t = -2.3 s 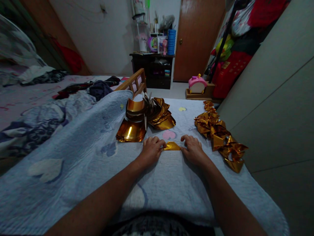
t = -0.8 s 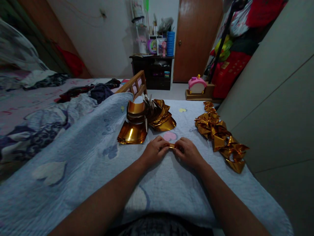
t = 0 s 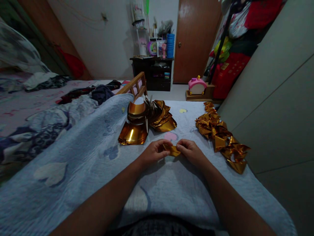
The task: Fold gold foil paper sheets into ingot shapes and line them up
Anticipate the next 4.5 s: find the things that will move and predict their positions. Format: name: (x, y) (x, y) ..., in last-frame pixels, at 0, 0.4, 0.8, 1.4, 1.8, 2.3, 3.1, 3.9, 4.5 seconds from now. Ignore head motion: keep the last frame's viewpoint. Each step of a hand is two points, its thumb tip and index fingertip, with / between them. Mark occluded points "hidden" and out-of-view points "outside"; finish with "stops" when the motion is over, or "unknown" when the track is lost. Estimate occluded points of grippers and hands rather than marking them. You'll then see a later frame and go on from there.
left hand: (171, 154)/(172, 146) (170, 157)/(172, 147) (170, 155)/(169, 145) (169, 153)/(169, 143) (169, 153)/(169, 144) (168, 154)/(168, 145) (166, 152)/(167, 147) (164, 150)/(167, 148) (166, 149)/(167, 147)
right hand: (176, 146)/(177, 150) (176, 146)/(176, 148) (178, 153)/(174, 144) (179, 151)/(175, 144) (178, 151)/(176, 145) (180, 150)/(176, 144) (180, 151)/(178, 147) (180, 154)/(178, 150) (180, 153)/(179, 150)

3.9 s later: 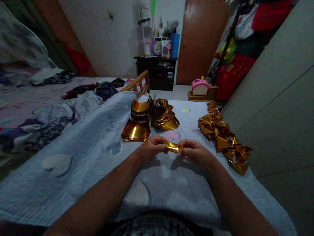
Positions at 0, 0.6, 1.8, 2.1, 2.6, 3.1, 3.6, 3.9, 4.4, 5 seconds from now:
right hand: (183, 152)/(180, 148) (183, 151)/(181, 148) (182, 150)/(183, 148) (183, 149)/(183, 148) (182, 148)/(183, 148) (183, 148)/(183, 147) (184, 146)/(183, 145) (183, 147)/(184, 147) (182, 148)/(183, 149) (182, 145)/(181, 139)

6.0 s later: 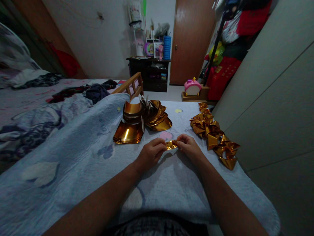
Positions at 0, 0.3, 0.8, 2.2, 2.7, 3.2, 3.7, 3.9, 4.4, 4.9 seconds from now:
folded gold foil ingot: (171, 145) (183, 133) (217, 125) hidden hidden hidden hidden hidden hidden hidden
gold foil paper sheet: (129, 133) (129, 133) (129, 133) (125, 132) (126, 129) (127, 129) (127, 130) (127, 131) (133, 124) (167, 137)
left hand: (164, 150)/(168, 151) (161, 147)/(164, 136) (160, 146)/(164, 139) (142, 129)/(145, 128) (142, 129)/(139, 132) (141, 127)/(141, 131) (146, 135)/(143, 132) (141, 135)/(144, 133) (140, 129)/(140, 128) (162, 145)/(165, 147)
right hand: (174, 142)/(177, 143) (184, 137)/(186, 136) (205, 128)/(209, 127) (196, 131)/(195, 130) (196, 131)/(196, 130) (199, 130)/(199, 131) (198, 132)/(196, 130) (199, 132)/(198, 131) (198, 132)/(198, 131) (180, 136)/(180, 135)

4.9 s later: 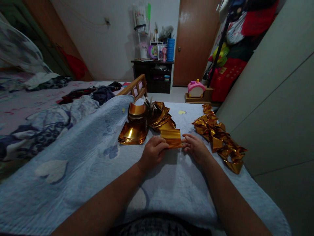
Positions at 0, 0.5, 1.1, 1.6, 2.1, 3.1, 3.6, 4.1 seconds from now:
gold foil paper sheet: (171, 138) (177, 143) (175, 144) (169, 147) (171, 149) (171, 149) (173, 148) (174, 148)
left hand: (166, 147)/(169, 148) (173, 159)/(174, 153) (165, 144)/(167, 132) (165, 147)/(166, 138) (163, 150)/(167, 140) (165, 149)/(161, 143) (166, 149)/(168, 144) (168, 145)/(168, 146)
right hand: (184, 137)/(184, 136) (184, 138)/(187, 139) (183, 145)/(183, 142) (178, 155)/(176, 154) (180, 148)/(181, 150) (180, 147)/(179, 146) (180, 147)/(181, 146) (179, 144)/(181, 144)

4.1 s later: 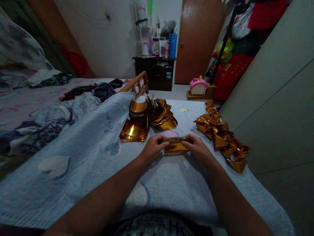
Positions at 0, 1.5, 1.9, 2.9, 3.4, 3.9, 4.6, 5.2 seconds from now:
left hand: (170, 143)/(170, 144) (168, 140)/(168, 142) (168, 140)/(168, 142) (164, 143)/(165, 146) (163, 143)/(165, 138) (165, 145)/(168, 149) (167, 155)/(168, 147) (165, 157)/(168, 147)
right hand: (180, 142)/(183, 142) (180, 142)/(178, 145) (180, 142)/(181, 145) (180, 143)/(180, 146) (180, 143)/(180, 146) (179, 144)/(176, 146) (168, 151)/(175, 145) (175, 154)/(182, 144)

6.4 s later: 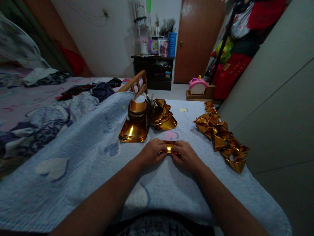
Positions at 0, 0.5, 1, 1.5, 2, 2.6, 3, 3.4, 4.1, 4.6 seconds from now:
left hand: (167, 154)/(168, 155) (166, 154)/(165, 155) (165, 154)/(165, 155) (165, 154)/(165, 155) (165, 152)/(164, 154) (165, 149)/(160, 152) (163, 148)/(161, 151) (163, 148)/(161, 151) (162, 148)/(161, 151) (167, 151)/(165, 152)
right hand: (171, 154)/(169, 154) (176, 153)/(176, 155) (177, 155)/(174, 151) (177, 151)/(176, 155) (179, 152)/(178, 156) (179, 149)/(179, 152) stops

